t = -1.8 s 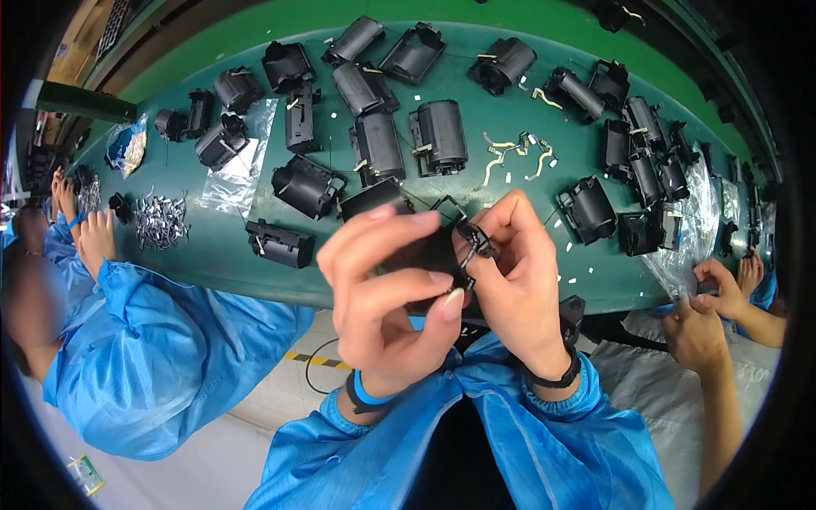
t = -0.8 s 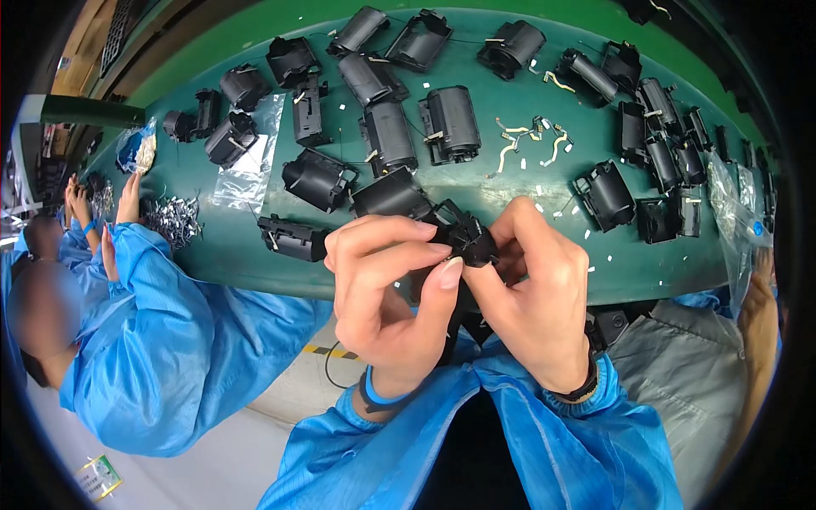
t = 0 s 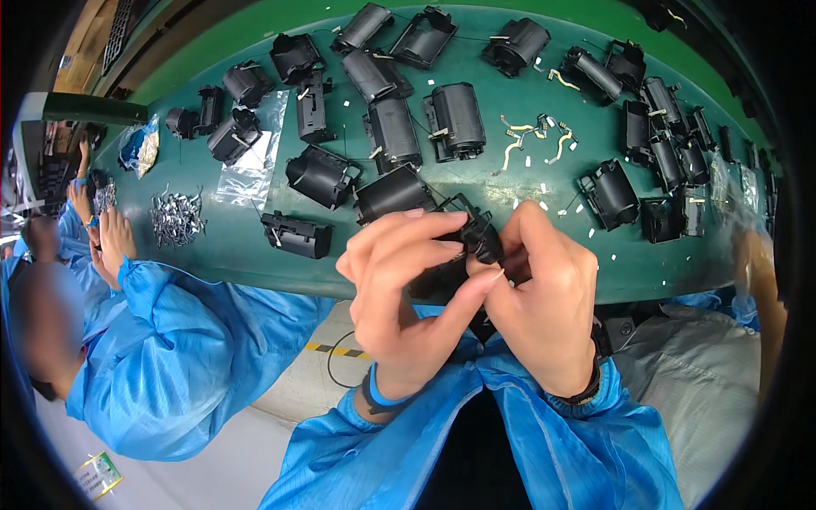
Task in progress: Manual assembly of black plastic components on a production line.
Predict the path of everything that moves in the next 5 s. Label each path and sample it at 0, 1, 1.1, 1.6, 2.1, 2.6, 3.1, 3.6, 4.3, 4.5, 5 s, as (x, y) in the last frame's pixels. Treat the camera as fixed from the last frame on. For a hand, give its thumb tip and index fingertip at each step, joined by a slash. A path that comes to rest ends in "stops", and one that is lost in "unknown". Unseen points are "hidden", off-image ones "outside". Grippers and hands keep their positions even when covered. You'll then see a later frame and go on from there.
black plastic housing: (462, 245) (456, 253) (466, 258) (463, 263) (433, 254) (422, 260) (417, 257) (418, 264) (423, 275) stops
yellow flex ribbon cable: hidden hidden hidden (477, 241) (445, 245) (441, 240) (437, 231) (450, 240) (455, 247) (448, 236) (456, 239)
left hand: (481, 267)/(444, 245) (465, 261)/(438, 230) (493, 283)/(460, 227) (501, 284)/(446, 217) (464, 276)/(386, 228) (461, 278)/(399, 231) (464, 271)/(398, 216) (470, 276)/(418, 234) (485, 277)/(451, 232) (485, 277)/(438, 210) (477, 273)/(443, 218)
right hand: (477, 257)/(512, 252) (498, 230)/(493, 217) (506, 224)/(500, 212) (509, 231)/(494, 210) (506, 250)/(500, 227) (474, 263)/(473, 240) (483, 255)/(482, 236) (487, 267)/(493, 252) (478, 253)/(481, 239) (473, 253)/(479, 239) (478, 254)/(483, 228)

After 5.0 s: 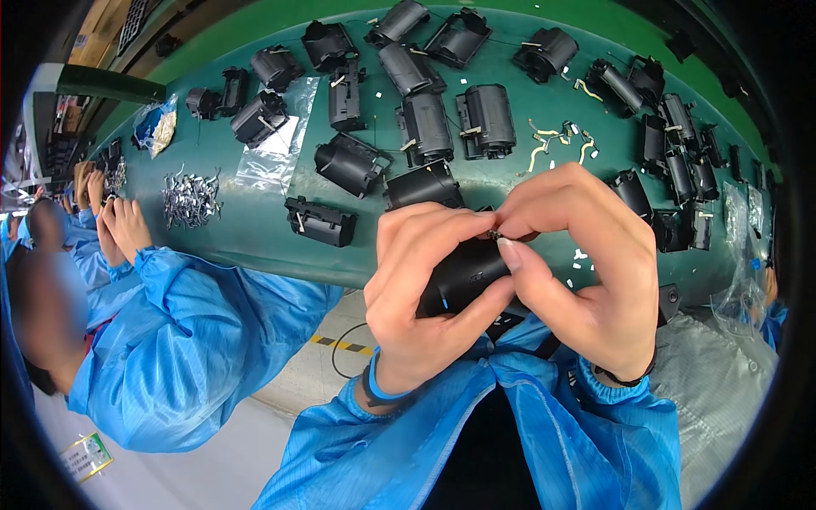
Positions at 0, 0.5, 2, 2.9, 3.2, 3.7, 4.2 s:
left hand: (505, 270)/(484, 215) (508, 271)/(481, 239) (510, 304)/(464, 263) (502, 279)/(446, 232) (506, 275)/(480, 246) (503, 270)/(464, 252) (499, 267)/(457, 243)
right hand: (515, 251)/(522, 227) (550, 223)/(531, 197) (509, 279)/(510, 251) (511, 261)/(501, 242) (512, 251)/(502, 240) (502, 254)/(498, 232) (502, 249)/(500, 226)

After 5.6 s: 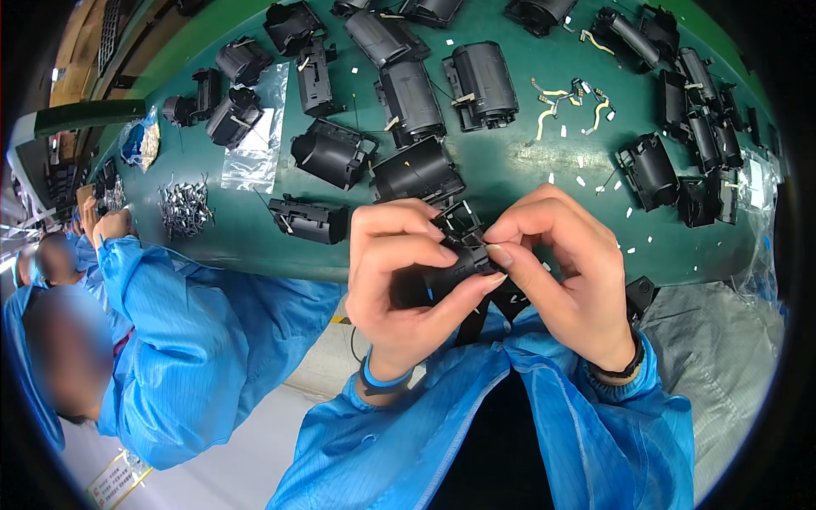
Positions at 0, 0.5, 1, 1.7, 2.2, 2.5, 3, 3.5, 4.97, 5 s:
black plastic housing: (454, 259) (466, 247) (491, 274) (504, 298) (502, 296) (505, 298) (508, 306) (497, 272) (500, 264) (500, 264)
yellow flex ribbon cable: hidden hidden (493, 233) (504, 245) (505, 248) (505, 254) (504, 264) hidden (520, 266) (521, 266)
left hand: (498, 283)/(432, 245) (481, 226)/(461, 190) (456, 246)/(460, 234) (480, 264)/(490, 235) (477, 274)/(473, 239) (471, 269)/(486, 250) (490, 287)/(474, 228) (523, 308)/(507, 247) (473, 259)/(490, 262) (474, 258)/(488, 262)
right hand: (500, 257)/(499, 237) (508, 242)/(513, 213) (529, 259)/(524, 229) (530, 268)/(532, 242) (523, 269)/(525, 242) (526, 271)/(526, 241) (521, 281)/(538, 261) (520, 298)/(523, 268) (529, 233)/(544, 251) (530, 233)/(545, 250)

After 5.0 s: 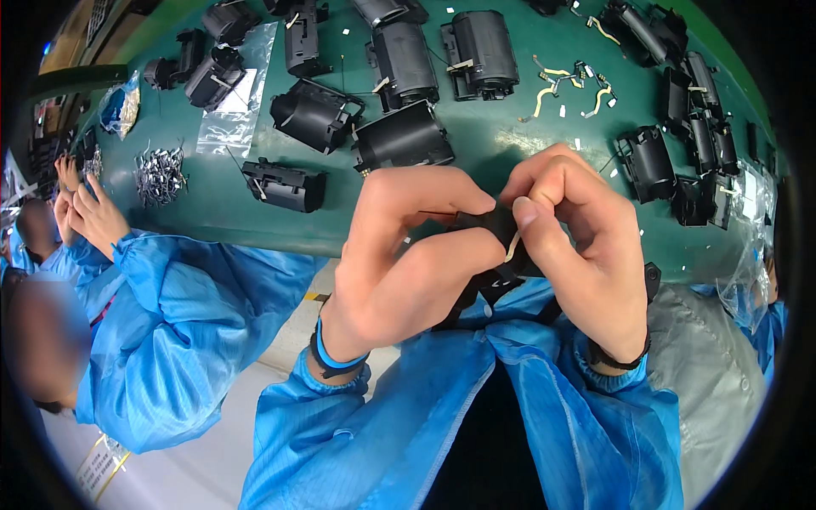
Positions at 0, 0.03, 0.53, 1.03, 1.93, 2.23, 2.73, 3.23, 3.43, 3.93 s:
black plastic housing: (491, 242) (491, 242) (489, 257) (475, 265) (502, 225) (507, 219) (512, 226) (504, 231) (498, 233) (490, 241)
yellow flex ribbon cable: (513, 246) (513, 246) (511, 251) (495, 211) hidden hidden hidden hidden hidden hidden
left hand: (461, 234)/(481, 238) (461, 234)/(480, 239) (455, 245)/(475, 256) (454, 228)/(456, 217) (488, 243)/(484, 213) (486, 241)/(495, 215) (488, 240)/(492, 223) (492, 235)/(479, 210) (484, 232)/(437, 169) (479, 230)/(465, 164)
right hand: (524, 211)/(538, 232) (524, 211)/(539, 231) (521, 213)/(536, 232) (525, 254)/(499, 227) (524, 237)/(532, 206) (533, 242)/(540, 211) (535, 243)/(547, 212) (528, 241)/(535, 208) (526, 246)/(529, 214) (523, 254)/(526, 222)

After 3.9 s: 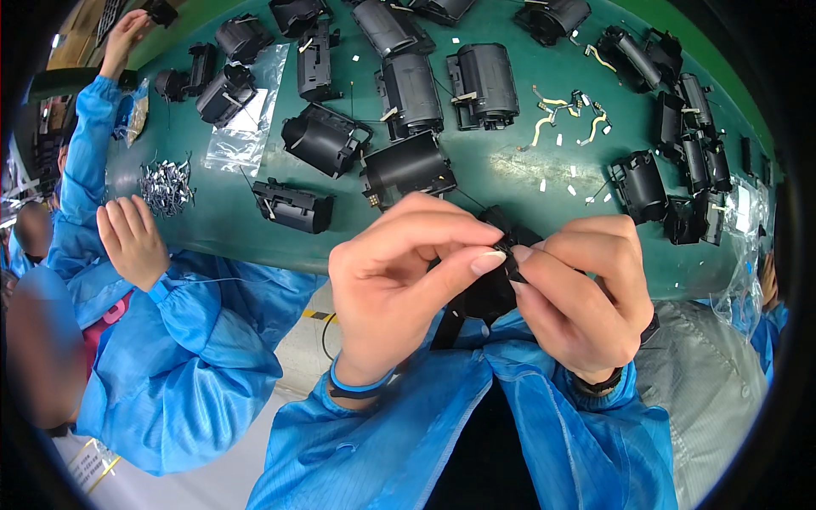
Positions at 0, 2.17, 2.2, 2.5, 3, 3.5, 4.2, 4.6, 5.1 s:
black plastic housing: (492, 268) (504, 293) (505, 294) (502, 290) (513, 259) (506, 263) (470, 226) (458, 225) (489, 269)
yellow flex ribbon cable: hidden (512, 320) (512, 320) (510, 320) (534, 266) (529, 303) (510, 278) (510, 266) (509, 243)
left hand: (483, 258)/(472, 200) (473, 311)/(471, 283) (474, 313)/(472, 285) (474, 307)/(471, 288) (474, 261)/(479, 234) (472, 281)/(475, 257) (465, 282)/(464, 260) (463, 286)/(470, 268) (479, 302)/(480, 284)
right hand: (521, 276)/(524, 253) (525, 339)/(552, 330) (526, 339)/(553, 330) (512, 359)/(546, 325) (518, 295)/(544, 231) (508, 328)/(531, 251) (524, 288)/(532, 267) (530, 272)/(530, 254) (535, 288)/(529, 273)

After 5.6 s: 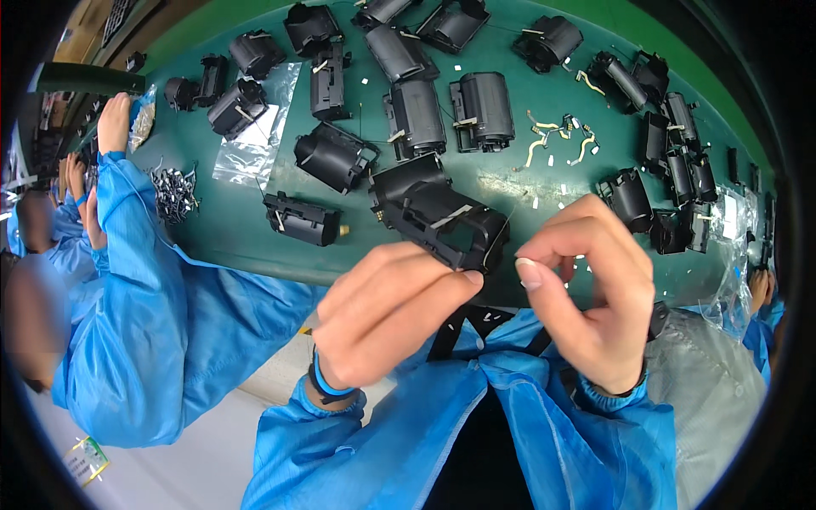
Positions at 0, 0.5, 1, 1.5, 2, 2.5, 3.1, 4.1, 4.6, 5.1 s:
black plastic housing: (449, 227) (436, 215) (447, 217) (451, 215) (533, 218) outside outside outside stops
yellow flex ribbon cable: (501, 225) (498, 200) (473, 202) (471, 201) hidden hidden hidden hidden hidden hidden
black plastic housing: (453, 24) (453, 24) (453, 24) (453, 24) (453, 24) (453, 24) (453, 24) (445, 19) (535, 229) (514, 210)
left hand: (451, 294)/(465, 266) (452, 281)/(464, 256) (456, 269)/(449, 256) (450, 264)/(445, 251) (484, 257)/(487, 229) (577, 335)/(603, 313) (523, 298)/(537, 285) (506, 289)/(519, 275) (458, 262)/(449, 231) (492, 255)/(486, 236)
right hand: (527, 268)/(536, 257) (498, 259)/(503, 246) (508, 251)/(512, 233) (499, 256)/(511, 239) (533, 234)/(532, 189) outside outside (469, 16)/(474, 6) (556, 207)/(568, 195) (606, 132)/(610, 120)

